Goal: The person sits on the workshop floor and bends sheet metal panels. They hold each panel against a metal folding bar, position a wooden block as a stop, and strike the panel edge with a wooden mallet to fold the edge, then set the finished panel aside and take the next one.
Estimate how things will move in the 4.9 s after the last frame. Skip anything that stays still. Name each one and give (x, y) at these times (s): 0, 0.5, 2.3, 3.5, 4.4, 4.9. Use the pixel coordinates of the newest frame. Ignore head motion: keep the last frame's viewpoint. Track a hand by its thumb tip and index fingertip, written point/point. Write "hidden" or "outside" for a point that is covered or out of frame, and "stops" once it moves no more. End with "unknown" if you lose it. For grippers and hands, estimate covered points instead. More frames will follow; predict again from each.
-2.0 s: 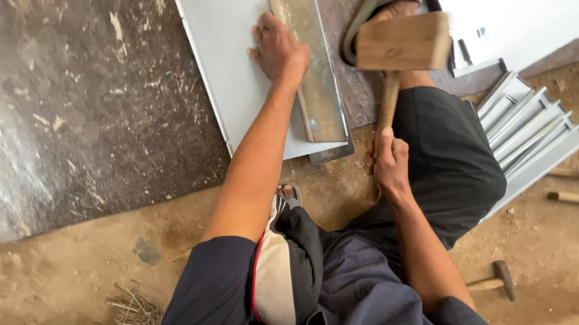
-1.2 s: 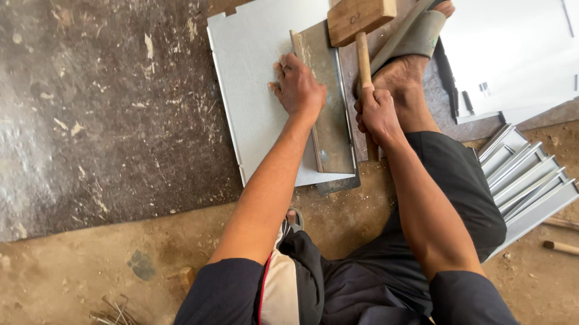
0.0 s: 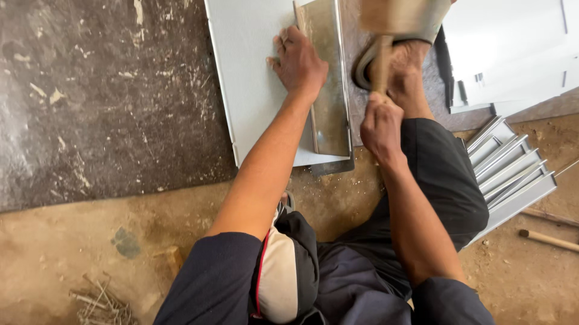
wooden mallet: (387, 32) (365, 72) (372, 135) (363, 95) stops
steel angle folding bar: (327, 79) (327, 82) (325, 89) (321, 40) (323, 5) (315, 23)
left hand: (310, 56)/(294, 34) (310, 58)/(293, 35) (310, 45)/(295, 33) (307, 41)/outside (309, 4)/outside (325, 92)/(290, 59)
right hand: (370, 95)/(369, 114) (376, 125)/(370, 146) (373, 187)/(368, 207) (338, 152)/(354, 169) (340, 149)/(359, 168) (338, 150)/(353, 167)

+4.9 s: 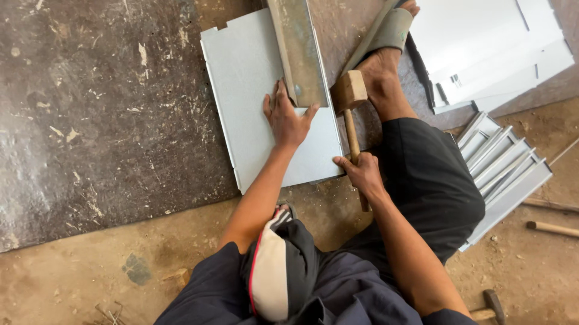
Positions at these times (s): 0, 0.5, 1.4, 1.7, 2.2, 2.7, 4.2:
wooden mallet: (348, 106) (348, 107) (366, 107) (358, 45) (349, 45) (339, 48) (362, 165)
steel angle folding bar: (299, 47) (303, 26) (303, 55) (301, 46) (299, 46) (301, 51) (239, 101)
notched sheet metal panel: (262, 97) (266, 89) (272, 122) (271, 123) (270, 122) (271, 122) (267, 167)
left hand: (315, 106)/(280, 80) (290, 44)/(276, 7) (294, 78)/(276, 50) (296, 72)/(276, 47) (297, 75)/(277, 47) (298, 78)/(278, 49) (235, 117)/(229, 104)
right hand: (334, 158)/(350, 173) (335, 161)/(355, 179) (359, 156)/(365, 178) (360, 87)/(352, 111) (355, 88)/(352, 109) (347, 96)/(351, 119) (363, 194)/(383, 196)

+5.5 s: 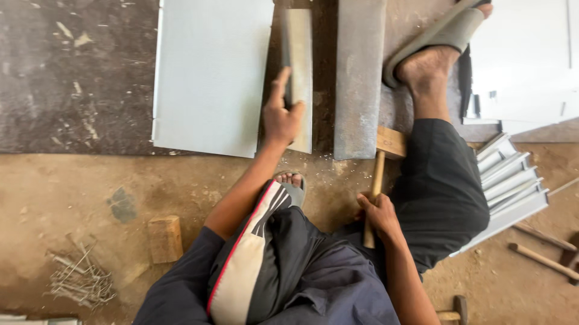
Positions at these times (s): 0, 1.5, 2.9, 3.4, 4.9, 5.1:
wooden mallet: (384, 151) (358, 126) (428, 88) (411, 123) (377, 174) (373, 174)
steel angle folding bar: (298, 79) (347, 81) (348, 83) (348, 89) (308, 65) (300, 64)
left hand: (301, 98)/(286, 62) (329, 94)/(328, 79) (327, 96)/(329, 80) (324, 99)/(324, 78) (268, 56)/(279, 42) (251, 46)/(276, 39)
right hand: (363, 193)/(368, 199) (374, 186)/(377, 195) (391, 141)/(387, 157) (388, 172)/(387, 186) (363, 219)/(366, 244) (388, 184)/(395, 200)

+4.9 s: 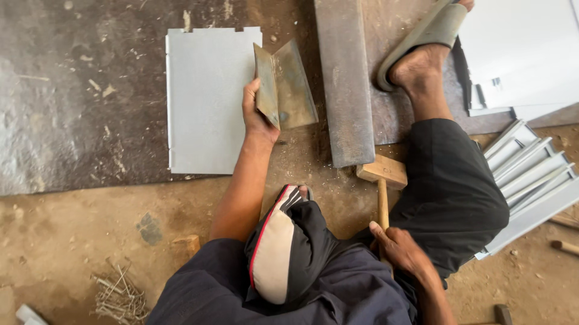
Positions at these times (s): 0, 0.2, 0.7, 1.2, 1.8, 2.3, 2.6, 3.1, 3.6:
steel angle folding bar: (282, 87) (270, 87) (238, 90) (164, 232) (158, 220) stops
notched sheet metal panel: (214, 100) (214, 100) (214, 100) (214, 100) (188, 96) (215, 108) (214, 119) (252, 85) (336, 112)
left hand: (256, 82)/(267, 67) (239, 75)/(262, 66) (229, 125)/(225, 87) (161, 238)/(156, 240) (178, 130)/(158, 120) (184, 134)/(178, 131) (166, 124)/(168, 124) (196, 52)/(186, 60) unknown
right hand: (372, 225)/(380, 251) (395, 187)/(406, 203) (401, 181)/(403, 189) (386, 176)/(387, 183) (399, 174)/(400, 183) (402, 177)/(400, 184) (371, 161)/(373, 165) (342, 111)/(363, 99) (386, 116)/(387, 106)

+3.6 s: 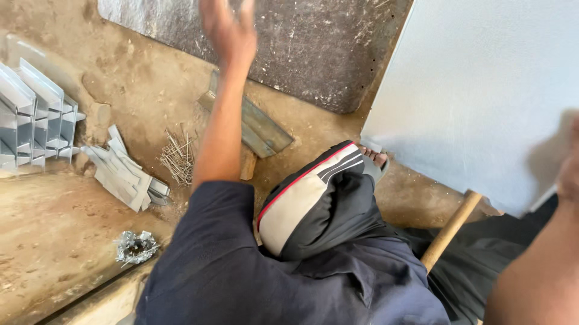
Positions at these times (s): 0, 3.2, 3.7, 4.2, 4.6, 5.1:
wooden mallet: (469, 202) (518, 191) (514, 188) (500, 180) (569, 185) outside
steel angle folding bar: (252, 122) (487, 116) (494, 108) (502, 100) (509, 93) (529, 73)
notched sheet metal panel: (484, 95) (469, 60) (474, 55) (479, 49) (483, 45) (497, 27)
right hand: (549, 131)/(561, 120) (472, 231)/(447, 240) (470, 227)/(450, 239) (461, 219)/(446, 232) (507, 218)/(473, 223) outside/(539, 166)

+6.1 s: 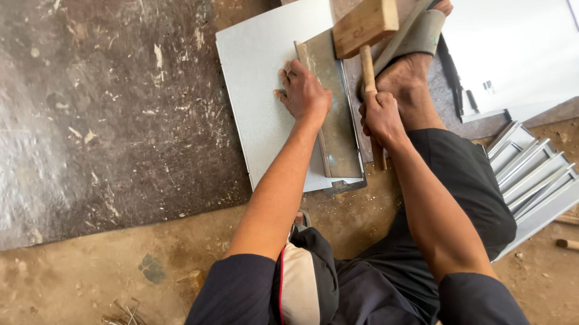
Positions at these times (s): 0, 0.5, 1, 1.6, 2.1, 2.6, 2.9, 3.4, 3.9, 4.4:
wooden mallet: (365, 43) (360, 41) (366, 70) (393, 121) (378, 149) (379, 161) (356, 153) (371, 111) (374, 124) (370, 43)
steel angle folding bar: (334, 106) (334, 106) (335, 107) (336, 113) (336, 118) (331, 106) (328, 98) (324, 80) (329, 81) (331, 92)
notched sheet metal panel: (279, 101) (277, 101) (278, 105) (277, 112) (276, 116) (277, 108) (278, 102) (278, 99) (279, 114) (285, 124)
right hand: (374, 86)/(367, 113) (370, 90)/(371, 106) (373, 123)/(375, 141) (387, 166)/(385, 184) (384, 196)/(384, 210) (384, 203)/(383, 222) (382, 188)/(375, 211) (353, 161)/(376, 180) (354, 176)/(371, 189) (378, 92)/(370, 118)

